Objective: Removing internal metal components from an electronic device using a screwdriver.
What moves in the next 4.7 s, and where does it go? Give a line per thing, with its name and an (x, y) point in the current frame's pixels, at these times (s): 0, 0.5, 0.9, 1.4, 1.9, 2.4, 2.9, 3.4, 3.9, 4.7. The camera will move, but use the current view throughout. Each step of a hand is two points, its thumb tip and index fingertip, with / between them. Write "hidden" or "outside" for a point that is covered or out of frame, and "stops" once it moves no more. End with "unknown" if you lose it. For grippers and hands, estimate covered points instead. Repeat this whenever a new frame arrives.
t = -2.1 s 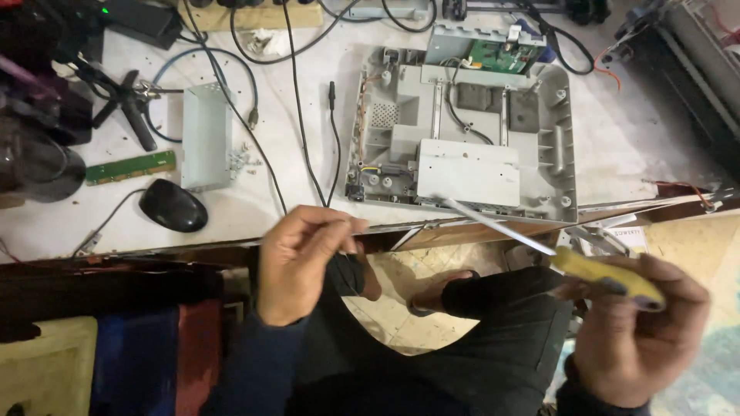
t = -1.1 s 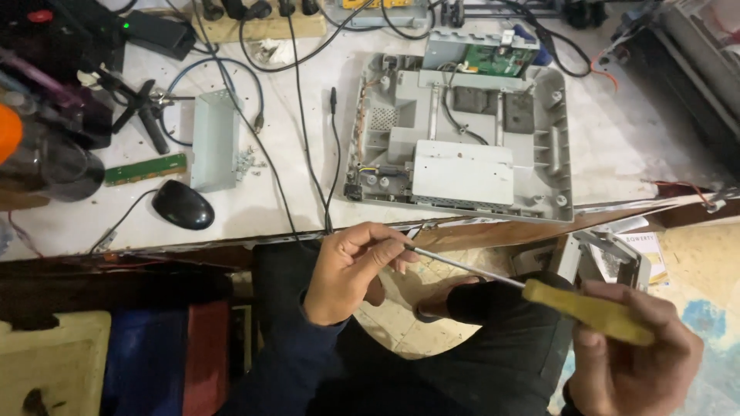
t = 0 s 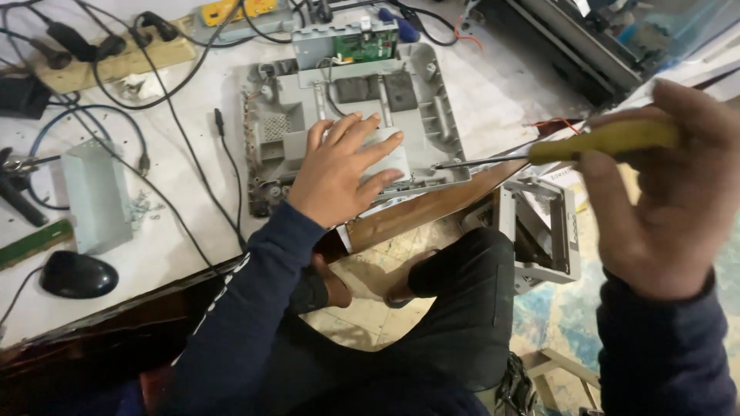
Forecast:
yellow-handled screwdriver: (543, 154) (487, 145) (474, 140) (445, 135) (448, 134) (447, 136) (436, 137) (437, 142) (442, 146) (438, 137)
small silver screw: (437, 166) (425, 171) (419, 168) (418, 170) (416, 170) (416, 171) (411, 174) (403, 177) (398, 180) hidden
right hand: (594, 152)/(657, 96) (503, 141)/(538, 85) (483, 137)/(509, 80) (442, 138)/(436, 82) (449, 135)/(446, 74) (445, 137)/(447, 76) (433, 130)/(424, 120) (411, 159)/(423, 85) (443, 128)/(442, 121) (416, 132)/(436, 88)

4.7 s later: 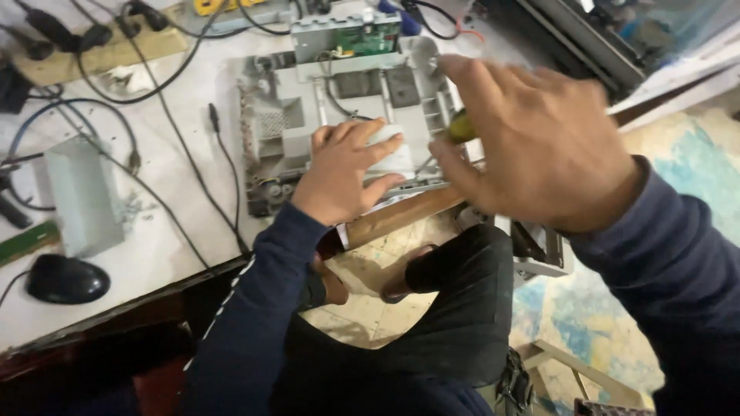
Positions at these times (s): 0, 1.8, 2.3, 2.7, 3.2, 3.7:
yellow-handled screwdriver: (454, 133) hidden hidden hidden (528, 224) (464, 251)
left hand: (401, 176)/(401, 138) (265, 201)/(266, 194) (114, 201)/(114, 197) (127, 193)/(133, 195) (107, 190)/(114, 189) (255, 252)/(260, 244)

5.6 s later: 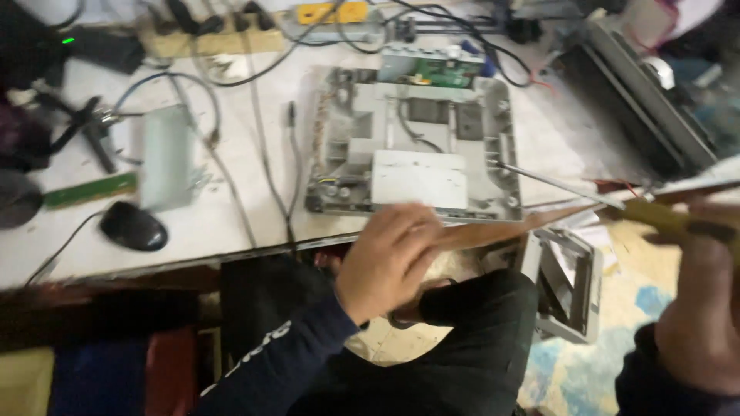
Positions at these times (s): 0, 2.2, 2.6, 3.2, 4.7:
yellow-handled screwdriver: hidden hidden (554, 202) (483, 77) (501, 87)
small silver screw: hidden hidden (466, 190) (433, 85) (456, 107)
left hand: (440, 250)/(441, 229) (457, 197)/(444, 168) (460, 200)/(448, 168) (452, 176)/(443, 147) (439, 200)/(437, 162)

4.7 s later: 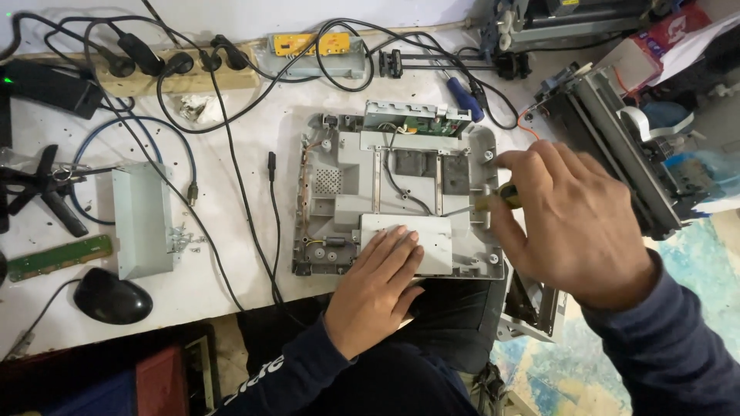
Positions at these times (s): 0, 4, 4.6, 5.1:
yellow-handled screwdriver: (488, 203) (561, 306) (509, 313) (495, 328)
small silver screw: hidden hidden (288, 262) (380, 291)
left hand: (423, 286)/(422, 249) (186, 216)/(183, 220) (277, 265)/(285, 254) (372, 297)/(378, 290)
right hand: (485, 190)/(505, 162) (608, 319)/(643, 320) (549, 344)/(579, 336) (538, 354)/(561, 342)

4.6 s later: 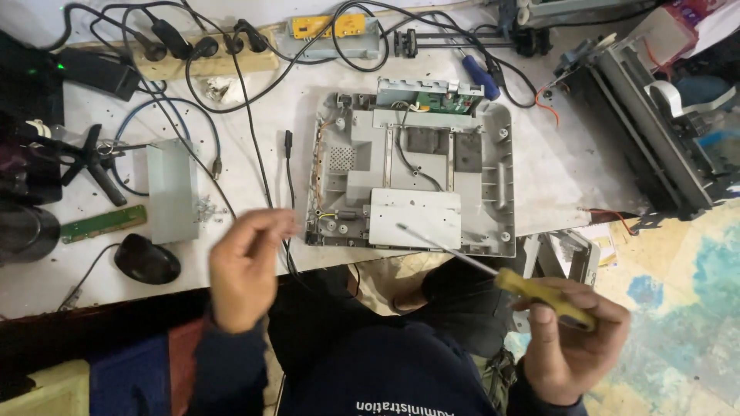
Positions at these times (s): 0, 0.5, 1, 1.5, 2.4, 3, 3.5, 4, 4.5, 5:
yellow-handled screwdriver: (504, 278) (488, 292) (479, 292) (471, 252) (425, 107) (419, 82) (403, 70) (405, 66) (406, 69) (398, 84)
gray device chassis with metal cover and circuit board: (414, 172) (414, 172) (414, 172) (414, 172) (401, 149) stops
small silver screw: (291, 225) (374, 251) (370, 251) (359, 216) (374, 141) (377, 101) (369, 78) (372, 70) (376, 72) (377, 80)
left hand: (281, 227)/(289, 218) (366, 256)/(373, 250) (362, 250)/(371, 249) (352, 226)/(367, 212) (380, 216)/(362, 149) (382, 216)/(367, 144) (384, 208)/(369, 141) (384, 206)/(369, 140) (384, 208)/(371, 142) (384, 205)/(369, 135)
right hand: (541, 308)/(573, 301) (529, 317)/(554, 306) (517, 318)/(546, 315) (505, 277)/(534, 267) (437, 105)/(441, 65) (438, 93)/(434, 52) (420, 84)/(404, 57) (422, 83)/(413, 53) (423, 93)/(411, 63) (387, 103)/(415, 76)

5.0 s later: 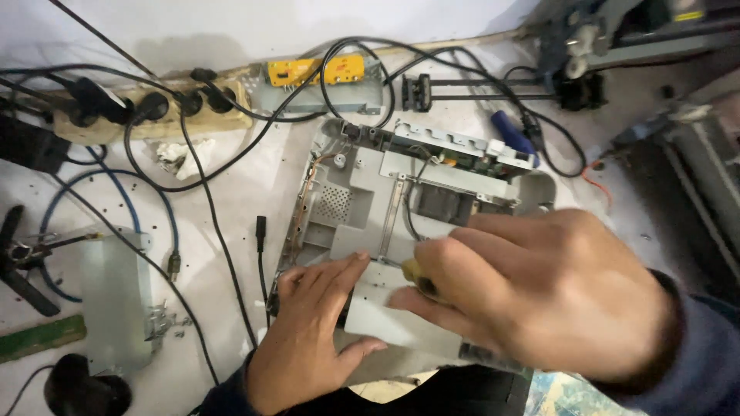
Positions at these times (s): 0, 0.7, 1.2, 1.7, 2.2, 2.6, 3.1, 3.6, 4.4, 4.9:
yellow-handled screwdriver: (414, 270) (376, 297) hidden hidden hidden hidden hidden hidden (734, 387) (632, 320)
left hand: (386, 347)/(367, 256) (378, 300)/(394, 289) (384, 280)/(389, 280) (380, 274)/(384, 294) (400, 280)/(393, 281) (398, 280)/(388, 302) (404, 284)/(392, 284) (391, 298)/(384, 312) outside outside
right hand: (395, 298)/(441, 263) (388, 339)/(376, 255) (404, 311)/(405, 269) (368, 290)/(402, 256) (330, 281)/(415, 253) (343, 285)/(430, 263) (336, 291)/(420, 273) (337, 292)/(416, 269) outside (632, 343)/(663, 336)

